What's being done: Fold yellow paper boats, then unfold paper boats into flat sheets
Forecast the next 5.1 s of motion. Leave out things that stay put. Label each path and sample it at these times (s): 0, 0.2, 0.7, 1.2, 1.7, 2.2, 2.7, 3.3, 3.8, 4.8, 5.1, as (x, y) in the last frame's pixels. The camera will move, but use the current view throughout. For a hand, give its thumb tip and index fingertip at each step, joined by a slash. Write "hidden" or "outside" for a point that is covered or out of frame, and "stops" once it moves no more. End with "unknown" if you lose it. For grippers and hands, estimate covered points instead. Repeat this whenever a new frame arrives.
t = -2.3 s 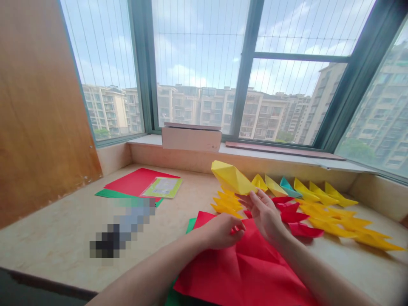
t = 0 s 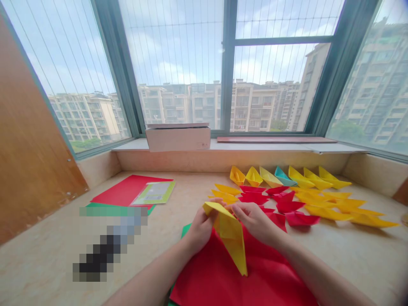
yellow origami paper: (229, 231) (229, 240) (227, 235) (234, 226) (234, 224) (231, 242) (242, 258) (236, 242) (238, 236) (240, 217) (243, 213)
left hand: (220, 209)/(223, 204) (225, 213)/(228, 209) (225, 210)/(227, 209) (220, 205)/(228, 203) (220, 205)/(222, 200) (227, 216)/(227, 220) unknown
right hand: (229, 208)/(224, 217) (230, 220)/(224, 218) (233, 217)/(223, 212) (239, 209)/(229, 203) (239, 209)/(230, 205) (235, 218)/(229, 211) (227, 217)/(233, 223) (245, 205)/(242, 210) (250, 196)/(246, 201) (245, 199)/(240, 199) (252, 200)/(248, 196)

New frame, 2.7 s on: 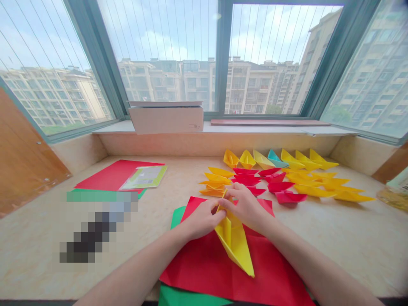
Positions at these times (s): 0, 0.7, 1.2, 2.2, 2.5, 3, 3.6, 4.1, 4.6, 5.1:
yellow origami paper: (233, 235) (227, 222) (229, 216) (231, 199) (234, 194) (233, 189) (237, 194) (227, 223) (222, 208) (232, 199)
right hand: (219, 199)/(225, 204) (237, 187)/(234, 192) (242, 178)/(238, 183) (237, 181)/(232, 182) (244, 182)/(240, 178) (245, 174)/(243, 169) (252, 174)/(248, 169) (236, 187)/(231, 181) (241, 180)/(239, 177) (255, 172)/(255, 162)

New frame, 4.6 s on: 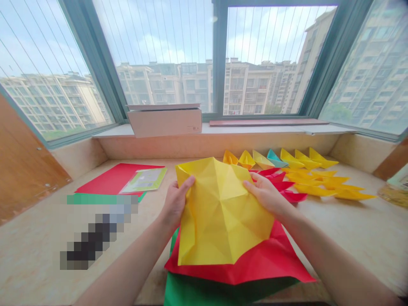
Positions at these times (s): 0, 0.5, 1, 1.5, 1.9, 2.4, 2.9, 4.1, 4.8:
yellow origami paper: (222, 210) (231, 201) (230, 244) (233, 244) (234, 245) (228, 243) (202, 241) hidden hidden
creased red paper sheet: (258, 259) (258, 259) (258, 259) (258, 259) (258, 259) (258, 259) (258, 259) (230, 140) (196, 104)
creased green paper sheet: (207, 291) (207, 291) (207, 291) (207, 291) (207, 291) (207, 291) (207, 291) (233, 202) (223, 188)
left hand: (196, 178)/(198, 175) (191, 181)/(199, 178) (188, 213)/(191, 196) (236, 280)/(239, 239) (221, 294)/(232, 255) outside/(234, 271) (164, 279)/(198, 264) (209, 234)/(203, 201) (184, 189)/(187, 174)
right hand: (240, 182)/(238, 178) (255, 173)/(254, 163) (269, 218)/(257, 200) (271, 223)/(256, 206) (265, 223)/(258, 212) (263, 226)/(257, 207) (282, 206)/(266, 195) (265, 210)/(267, 181) (271, 194)/(263, 183)

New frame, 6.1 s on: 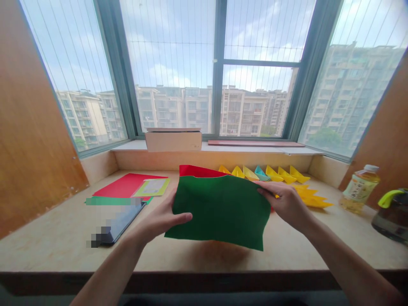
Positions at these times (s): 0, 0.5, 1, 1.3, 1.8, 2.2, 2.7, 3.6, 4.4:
yellow origami paper: hidden hidden (225, 185) (228, 188) (220, 184) (213, 187) (246, 280) (230, 246) (230, 246)
creased red paper sheet: (198, 172) (191, 194) (208, 201) (213, 201) (186, 193) (188, 195) (185, 283) (184, 232) (184, 232)
creased green paper sheet: (220, 210) (221, 218) (219, 220) (218, 223) (217, 218) (215, 221) (217, 240) (216, 242) (212, 227)
left hand: (189, 212)/(191, 185) (188, 215)/(185, 213) (187, 221)/(186, 216) (187, 221)/(187, 214) (182, 210)/(176, 207) (182, 213)/(175, 211) (186, 228)/(181, 202) (207, 300)/(220, 249) (203, 266)/(216, 238)
right hand: (259, 190)/(251, 183) (257, 201)/(256, 182) (259, 208)/(261, 177) (265, 212)/(254, 185) (254, 200)/(261, 195) (256, 207)/(259, 204) (244, 215)/(246, 201) (228, 263)/(223, 232) (224, 251)/(222, 223)

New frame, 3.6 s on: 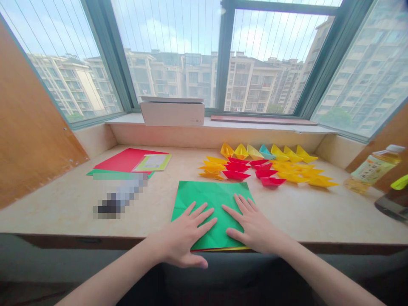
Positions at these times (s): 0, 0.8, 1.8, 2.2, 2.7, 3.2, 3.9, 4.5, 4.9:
golden-yellow origami paper: (227, 150) (227, 150) (227, 150) (227, 150) (233, 139) (214, 157) (211, 165) stops
creased green paper sheet: (215, 214) (212, 201) (217, 196) (225, 199) (226, 194) (223, 184) stops
left hand: (207, 262)/(219, 221) (203, 235)/(216, 211) (209, 209)/(214, 195) (221, 211)/(230, 197) (220, 192)/(226, 187) (209, 168)/(213, 160) (207, 166)/(206, 158) (207, 168)/(208, 159) (206, 168)/(204, 157)
right hand: (227, 232)/(223, 206) (224, 222)/(222, 198) (232, 164)/(231, 168) (229, 152)/(229, 155) (237, 147)/(234, 149) (238, 153)/(232, 155) (222, 176)/(226, 173) (232, 174)/(227, 178) (229, 172)/(224, 169)

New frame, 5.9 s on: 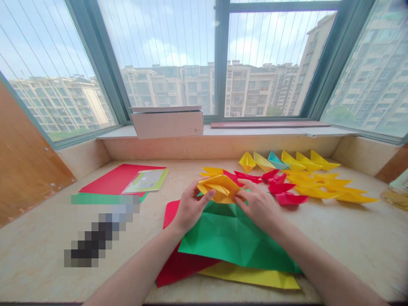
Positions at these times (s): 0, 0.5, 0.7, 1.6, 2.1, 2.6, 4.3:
golden-yellow origami paper: (219, 188) (220, 187) (221, 188) (226, 184) (221, 196) (225, 186) (228, 168)
left hand: (215, 191)/(212, 179) (214, 191)/(211, 179) (211, 188)/(210, 181) (206, 184)/(207, 177) (204, 183)/(208, 183) (203, 181)/(207, 180) (214, 189)/(219, 186)
right hand: (238, 197)/(235, 196) (241, 191)/(241, 195) (252, 181)/(249, 185) (261, 173)/(257, 172) (238, 192)/(234, 188) (246, 180)/(245, 190) (250, 178)/(250, 171)

